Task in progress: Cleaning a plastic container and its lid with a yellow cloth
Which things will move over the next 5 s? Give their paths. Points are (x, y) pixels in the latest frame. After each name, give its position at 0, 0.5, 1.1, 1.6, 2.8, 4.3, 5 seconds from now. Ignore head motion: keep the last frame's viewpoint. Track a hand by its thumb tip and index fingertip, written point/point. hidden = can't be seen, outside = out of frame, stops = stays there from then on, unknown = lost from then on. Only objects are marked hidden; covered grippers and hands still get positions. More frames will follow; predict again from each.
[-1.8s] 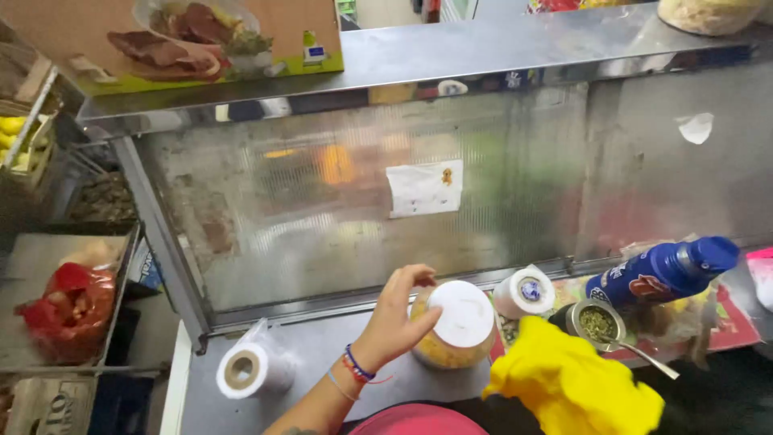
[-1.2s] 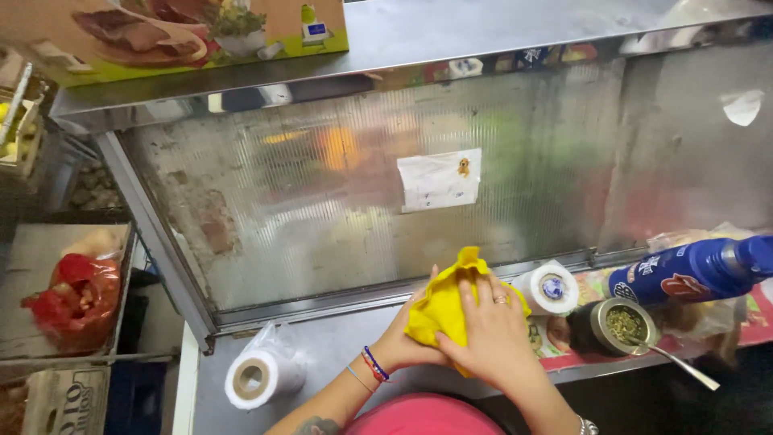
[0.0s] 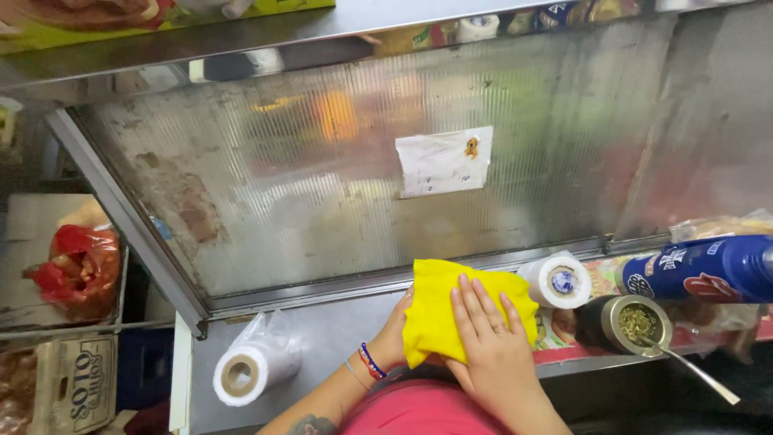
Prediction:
yellow cloth: (457, 309) (455, 294) (528, 324) (467, 315) (468, 340) (497, 307) (452, 316)
white-lidded plastic jar of yellow cornflakes: hidden (461, 335) (476, 325) hidden (477, 314) (477, 324) (426, 324)
left hand: (456, 341)/(448, 275) (464, 364)/(454, 287) (464, 370)/(463, 280) (459, 320)/(460, 274) (464, 349)/(469, 284) (476, 370)/(460, 266) (463, 340)/(412, 274)
right hand: (439, 355)/(453, 293) (454, 282)/(470, 283) (529, 343)/(516, 320) (448, 371)/(439, 319) (495, 386)/(476, 339) (517, 307)/(504, 286) (455, 341)/(466, 298)

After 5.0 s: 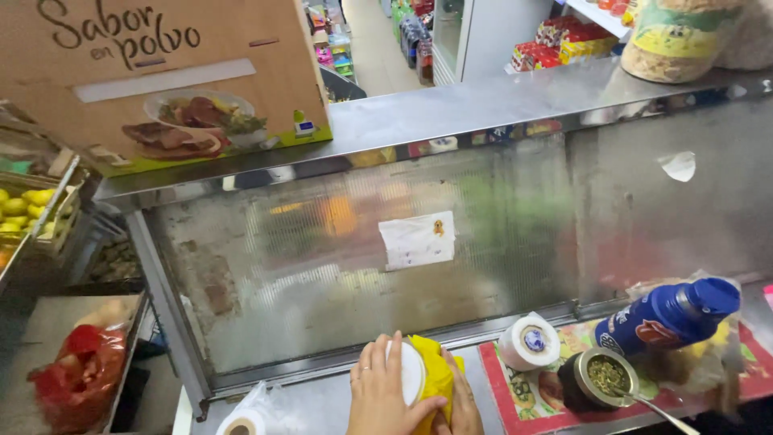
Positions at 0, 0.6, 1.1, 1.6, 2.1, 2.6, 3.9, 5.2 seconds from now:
yellow cloth: (435, 377) (398, 386) (456, 395) (468, 403) (441, 416) (428, 399) (497, 387) (462, 391)
white-lidded plastic jar of yellow cornflakes: (411, 384) (391, 431) (411, 433) (416, 412) (417, 429) (424, 434) (446, 400) (436, 400)
left hand: (446, 399)/(395, 336) outside/(368, 395) outside/(411, 418) (398, 417)/(363, 364) outside/(393, 383) outside/(401, 387) outside/(392, 369) (445, 430)/(404, 354)
right hand: (438, 401)/(447, 359) (395, 371)/(388, 368) (459, 373)/(455, 373) (477, 388)/(474, 375) (450, 426)/(443, 385) (425, 390)/(413, 367) (508, 392)/(505, 368) (455, 389)/(454, 359)

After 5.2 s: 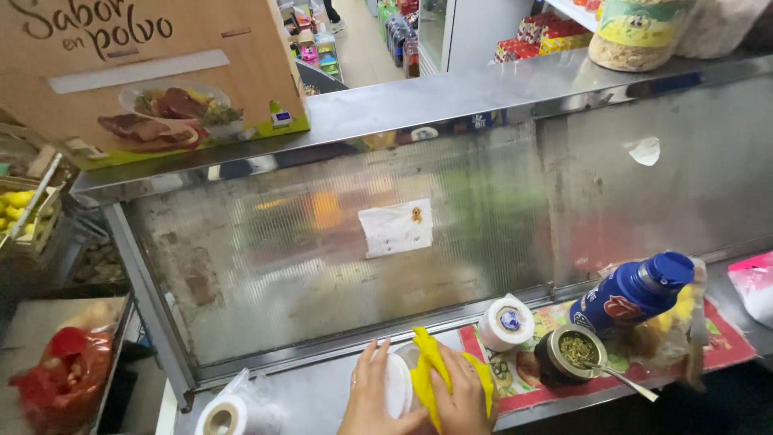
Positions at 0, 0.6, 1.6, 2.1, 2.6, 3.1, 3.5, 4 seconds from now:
yellow cloth: (441, 375) (458, 390) (442, 369) (483, 399) (489, 388) (480, 379) (426, 353) (413, 367)
white-lidded plastic jar of yellow cornflakes: (417, 384) (419, 407) (428, 430) (421, 424) (422, 405) (411, 393) (407, 396) (402, 396)
left hand: (425, 412)/(386, 341) (414, 432)/(386, 361) outside/(396, 397) outside/(369, 398) outside/(384, 362) outside/(388, 352) outside/(390, 357) outside/(386, 357)
right hand: (434, 372)/(434, 345) (455, 364)/(450, 368) (450, 383)/(444, 378) (488, 398)/(475, 411) (489, 381)/(489, 405) (485, 384)/(486, 363) (435, 390)/(426, 363) (423, 408)/(408, 385)

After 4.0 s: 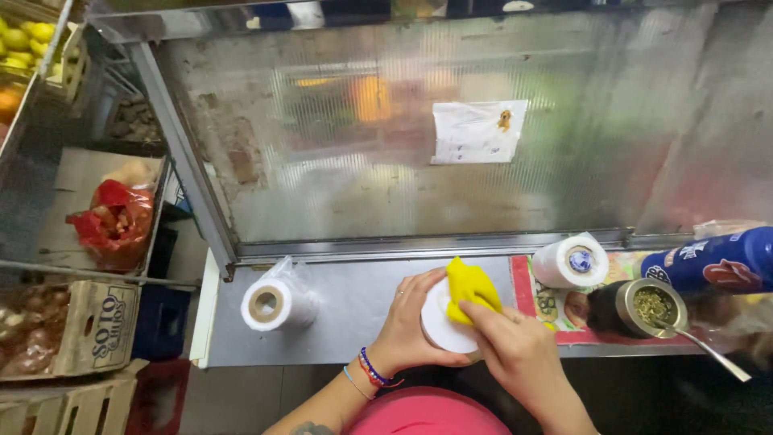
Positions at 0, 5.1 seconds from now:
white-lidded plastic jar of yellow cornflakes: (455, 318) outside
left hand: (466, 359)/(444, 276) outside

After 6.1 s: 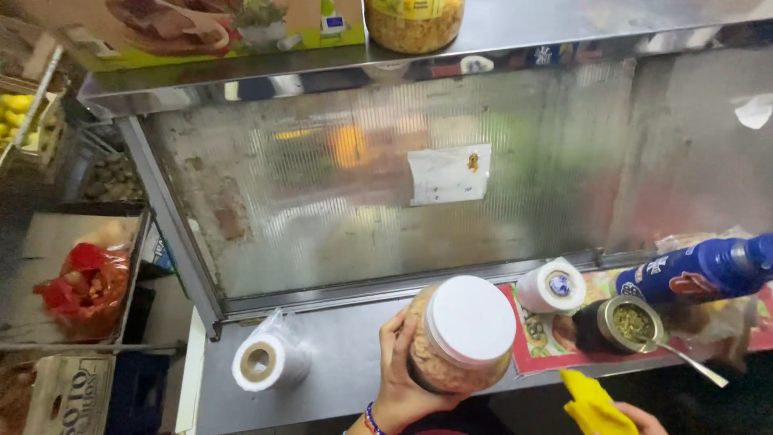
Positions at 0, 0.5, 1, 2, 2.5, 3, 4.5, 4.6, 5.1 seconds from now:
yellow cloth: (594, 406) (511, 350) (446, 376) (432, 345) (435, 374) (479, 383) (571, 427) (578, 425) (578, 378)
white-lidded plastic jar of brown cereal: (460, 336) (431, 356) (438, 350) (434, 360) (441, 353) (434, 357) (487, 339) (487, 339) (487, 331)
left hand: (464, 398)/(411, 321) (434, 414)/(385, 324) (442, 390)/(389, 309) (443, 404)/(385, 308) (441, 385)/(389, 310) (444, 404)/(392, 312) (558, 417)/(558, 406) (578, 404)/(574, 394) (487, 380)/(457, 275)
right hand: (590, 430)/(603, 404) (515, 393)/(515, 370) (464, 419)/(444, 399) (466, 381)/(439, 350) (466, 410)/(443, 388) (512, 421)/(487, 397) outside/(578, 379) (555, 434)/(560, 409) (570, 370)/(582, 355)

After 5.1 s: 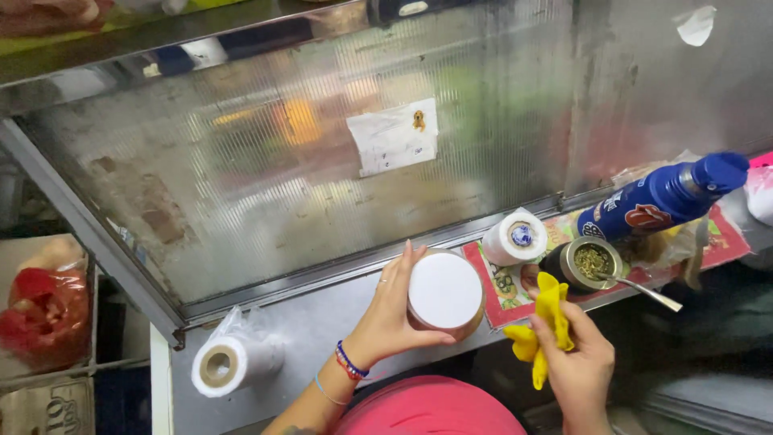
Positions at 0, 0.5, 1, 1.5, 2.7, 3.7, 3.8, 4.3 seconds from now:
yellow cloth: (542, 326) (492, 309) (488, 328) (468, 329) (432, 291) (544, 334) (529, 325) (515, 298)
white-lidded plastic jar of brown cereal: (444, 296) (435, 288) (436, 288) (440, 290) (435, 280) (455, 295) (466, 290) (447, 287)
left hand: (452, 344)/(409, 243) (448, 336)/(433, 254) (449, 336)/(431, 256) (446, 326)/(430, 257) (442, 333)/(405, 241) (451, 339)/(434, 250) (469, 345)/(448, 251) (441, 317)/(425, 248)
right hand: (534, 319)/(544, 303) (487, 330)/(484, 308) (496, 347)/(483, 335) (464, 353)/(449, 341) (423, 323)/(418, 302) (560, 304)/(540, 289) (539, 306)/(525, 287) (518, 306)/(501, 287)

